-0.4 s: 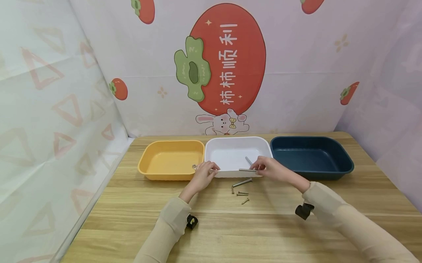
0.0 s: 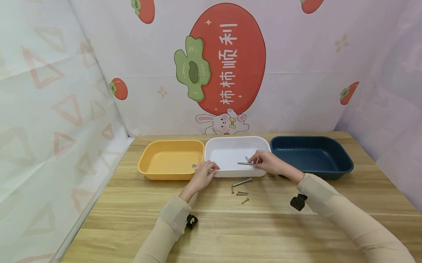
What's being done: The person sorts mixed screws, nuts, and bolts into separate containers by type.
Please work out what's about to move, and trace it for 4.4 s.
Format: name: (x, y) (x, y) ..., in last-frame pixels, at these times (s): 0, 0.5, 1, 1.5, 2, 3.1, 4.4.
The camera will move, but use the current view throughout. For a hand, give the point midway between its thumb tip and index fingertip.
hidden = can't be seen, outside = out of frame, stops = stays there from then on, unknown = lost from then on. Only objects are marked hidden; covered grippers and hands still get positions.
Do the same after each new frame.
right hand: (252, 165) (248, 162) (245, 161) (245, 162) (246, 168) (248, 182) (247, 183)

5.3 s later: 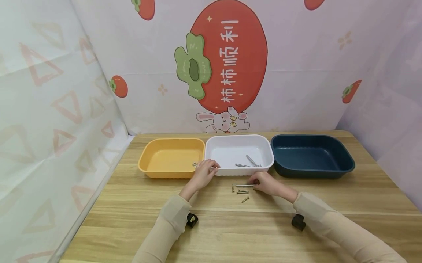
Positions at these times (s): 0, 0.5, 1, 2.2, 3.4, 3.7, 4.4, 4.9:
long silver bolt: (246, 186) (246, 186) (245, 184) (243, 175) (239, 159) (239, 158) (238, 167) (238, 167)
right hand: (251, 186) (252, 188) (251, 185) (250, 175) (245, 160) (244, 159) (247, 160) (256, 160)

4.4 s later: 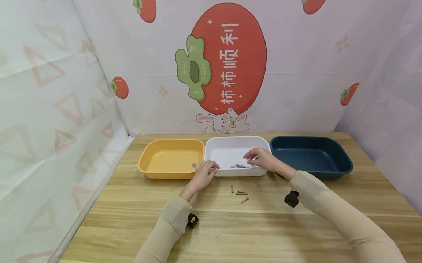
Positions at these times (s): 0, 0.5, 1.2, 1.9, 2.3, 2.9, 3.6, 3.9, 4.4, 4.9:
left hand: (219, 171) (219, 169) (227, 174) (229, 182) (229, 186) (230, 188) (232, 189) (232, 190) (233, 192) (237, 189)
right hand: (247, 161) (255, 160) (277, 163) (301, 168) (308, 170) (317, 172) stops

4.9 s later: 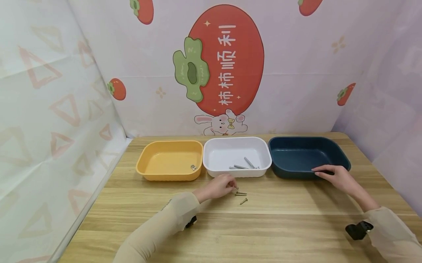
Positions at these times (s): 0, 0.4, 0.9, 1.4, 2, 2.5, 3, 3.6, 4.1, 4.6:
small brass screw: (236, 189) (243, 186) (256, 183) (269, 175) (282, 166) (286, 161) (282, 158) (277, 154) stops
left hand: (236, 189) (244, 188) (257, 185) (271, 176) (283, 166) (288, 163) (285, 164) (278, 170) (271, 176) (260, 182)

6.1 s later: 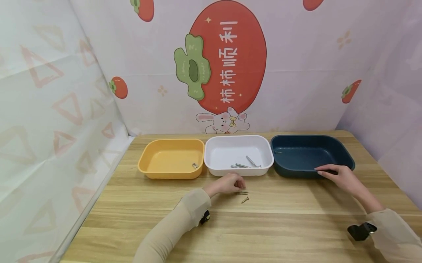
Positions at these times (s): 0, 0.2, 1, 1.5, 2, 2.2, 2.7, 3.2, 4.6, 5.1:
small brass screw: (243, 191) (243, 191) (244, 191) (248, 187) (254, 186) (257, 184) (268, 179) (276, 173) (285, 161) hidden
left hand: (243, 191) (243, 191) (244, 191) (247, 188) (253, 187) (256, 185) (267, 180) (275, 175) (284, 162) (283, 163)

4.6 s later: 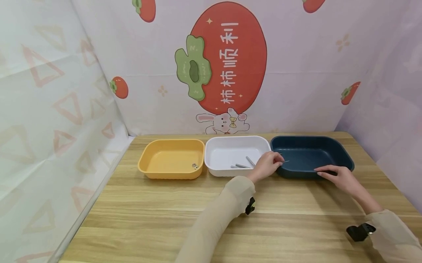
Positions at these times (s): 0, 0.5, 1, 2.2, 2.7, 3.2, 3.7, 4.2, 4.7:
left hand: (284, 163) (283, 164) (278, 171) (256, 188) (249, 192) (243, 194) stops

